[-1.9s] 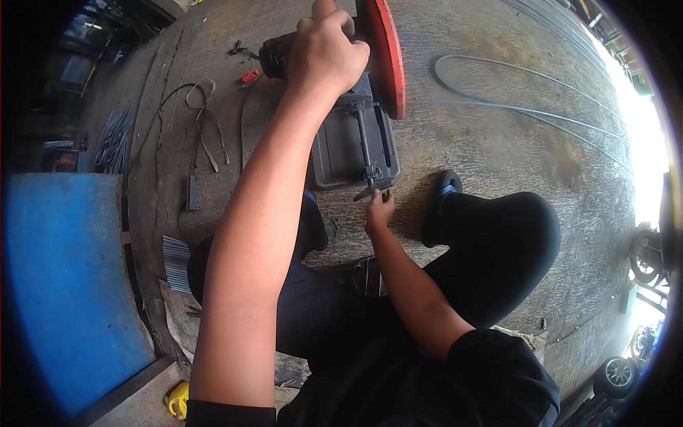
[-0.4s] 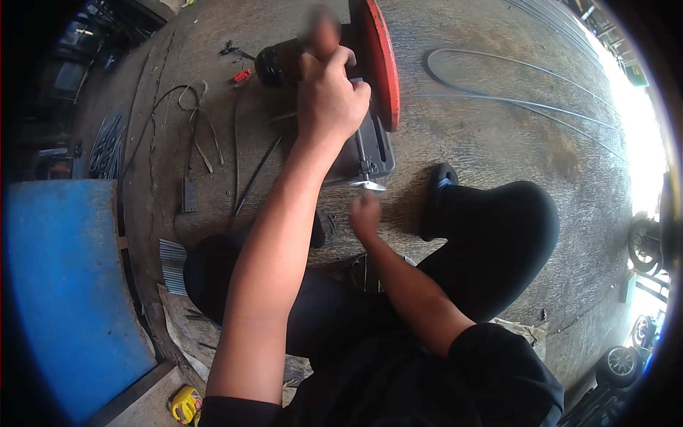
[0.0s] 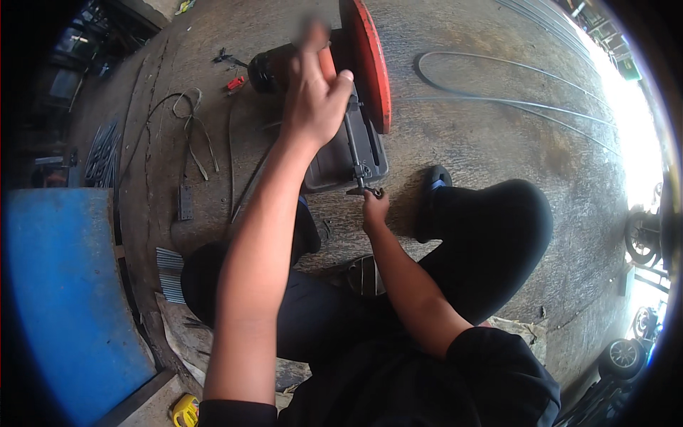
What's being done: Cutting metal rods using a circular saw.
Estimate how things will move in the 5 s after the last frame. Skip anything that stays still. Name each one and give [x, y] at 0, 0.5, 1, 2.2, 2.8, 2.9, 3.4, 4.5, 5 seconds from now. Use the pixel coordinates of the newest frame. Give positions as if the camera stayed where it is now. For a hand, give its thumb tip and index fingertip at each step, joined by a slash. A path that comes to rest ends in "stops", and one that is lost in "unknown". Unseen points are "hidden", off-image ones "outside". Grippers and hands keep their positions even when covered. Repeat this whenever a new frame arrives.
red chop saw: [347, 88] [343, 86] [343, 86] [343, 86] [343, 86] [343, 86] [343, 86] [338, 81] [334, 78]
short metal rod: [277, 124] [277, 124] [283, 103] outside outside outside outside [475, 124] [466, 112]
left hand: [336, 81]/[322, 59] [290, 144]/[291, 146] [288, 123]/[295, 128] outside outside outside [301, 0]/outside [310, 41]/[295, 40] [307, 46]/[296, 37]
right hand: [363, 190]/[373, 188] [311, 162]/[312, 155] [302, 132]/[305, 129] outside outside outside [413, 5]/[391, 14] [396, 139]/[386, 149] [390, 142]/[379, 154]

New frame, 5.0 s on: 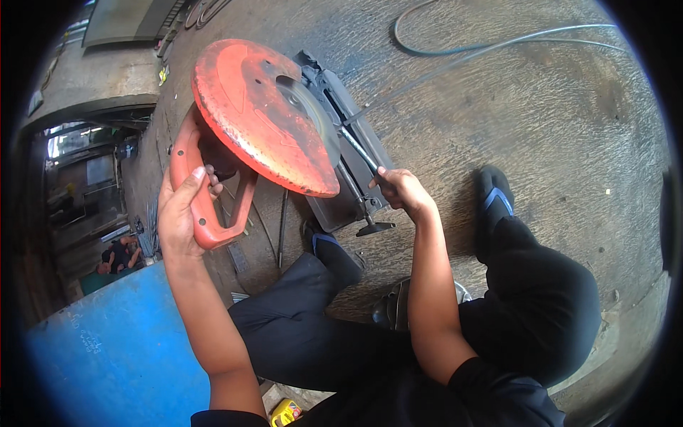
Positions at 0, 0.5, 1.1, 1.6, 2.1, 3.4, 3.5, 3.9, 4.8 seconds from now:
right hand: [381, 168]/[374, 187] [368, 175]/[366, 191] [364, 178]/[365, 182] [372, 170]/[372, 172] [368, 170]/[370, 170] [368, 168]/[361, 184] [367, 169]/[360, 183] [363, 170]/[359, 181] [371, 167]/[365, 181]

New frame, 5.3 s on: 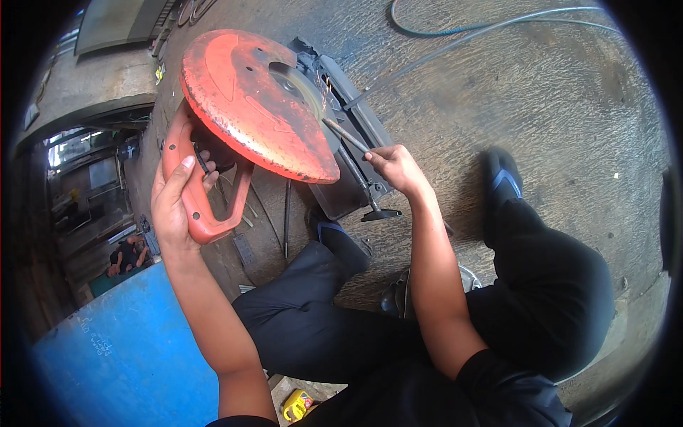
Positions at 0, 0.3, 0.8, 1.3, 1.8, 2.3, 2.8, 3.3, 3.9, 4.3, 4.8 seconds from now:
short metal rod: [388, 170] [388, 171] [393, 162] [389, 170] [390, 172] [395, 169] [385, 169] [388, 171] [389, 166] [386, 169] [411, 133]
right hand: [368, 158]/[369, 158] [367, 159]/[370, 154] [378, 144]/[377, 163] [367, 154]/[368, 167] [365, 156]/[370, 155] [374, 147]/[372, 157] [365, 150]/[362, 170] [364, 156]/[367, 157] [372, 150]/[369, 162] [365, 153]/[369, 160] [372, 121]/[378, 119]

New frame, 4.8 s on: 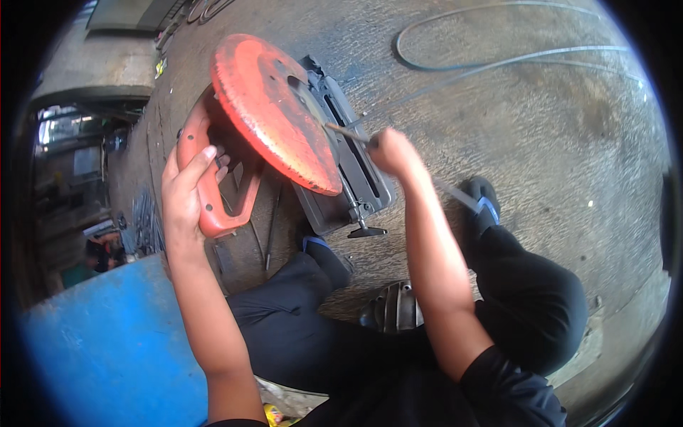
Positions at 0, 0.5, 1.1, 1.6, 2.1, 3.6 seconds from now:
red chop saw: [280, 137] [275, 135] [276, 149] stops
short metal rod: [403, 158] [412, 115] [401, 129] [406, 122] [408, 120] [401, 98]
left hand: [208, 146]/[204, 129] [208, 153]/[205, 136] [196, 150]/[194, 137] stops
right hand: [369, 144]/[375, 143] [384, 117]/[401, 124] [369, 131]/[384, 136] [368, 127]/[384, 129] [371, 126]/[379, 124] [370, 115]/[373, 110]

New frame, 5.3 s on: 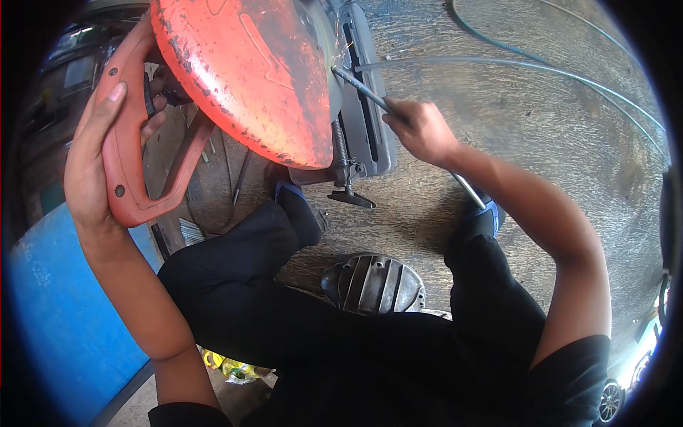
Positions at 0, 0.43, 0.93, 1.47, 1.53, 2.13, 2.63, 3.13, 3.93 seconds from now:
red chop saw: [245, 91] [245, 90] [246, 90] [245, 90] [245, 90] [245, 89] [244, 88] [248, 67] [244, 58]
short metal rod: [414, 128] [410, 132] [413, 124] [443, 74] [444, 72] [449, 59] [451, 58] [442, 84] [469, 51]
right hand: [387, 118]/[385, 107] [394, 107]/[378, 121] [386, 104]/[383, 104] [403, 74]/[395, 68] [402, 71]/[396, 66] [403, 59]/[398, 56] [401, 60]/[397, 52] [424, 78]/[415, 85] [468, 46]/[463, 35]

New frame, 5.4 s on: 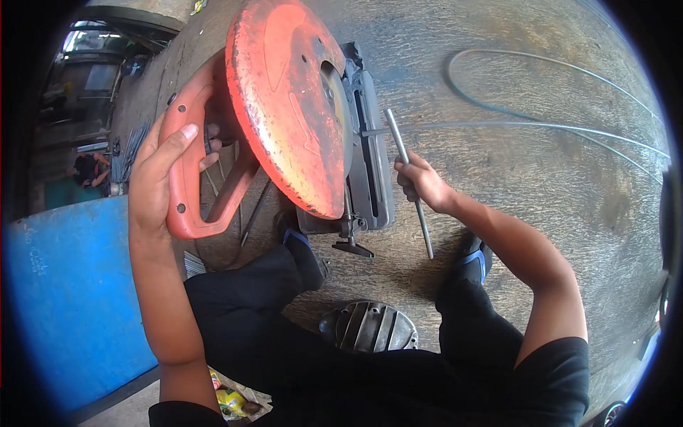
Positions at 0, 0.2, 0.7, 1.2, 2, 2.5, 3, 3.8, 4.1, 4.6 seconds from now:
short metal rod: [411, 181] [406, 186] [399, 195] [403, 195] [409, 187] [404, 188] [403, 187] [412, 185] [404, 191] [401, 193]
right hand: [400, 163]/[396, 168] [400, 165]/[390, 181] [383, 176]/[380, 193] [380, 177]/[384, 183] [387, 172]/[387, 173] [385, 166]/[380, 184] [379, 166]/[381, 177] [385, 169]/[385, 171] [388, 168]/[376, 181] [378, 174]/[379, 179]

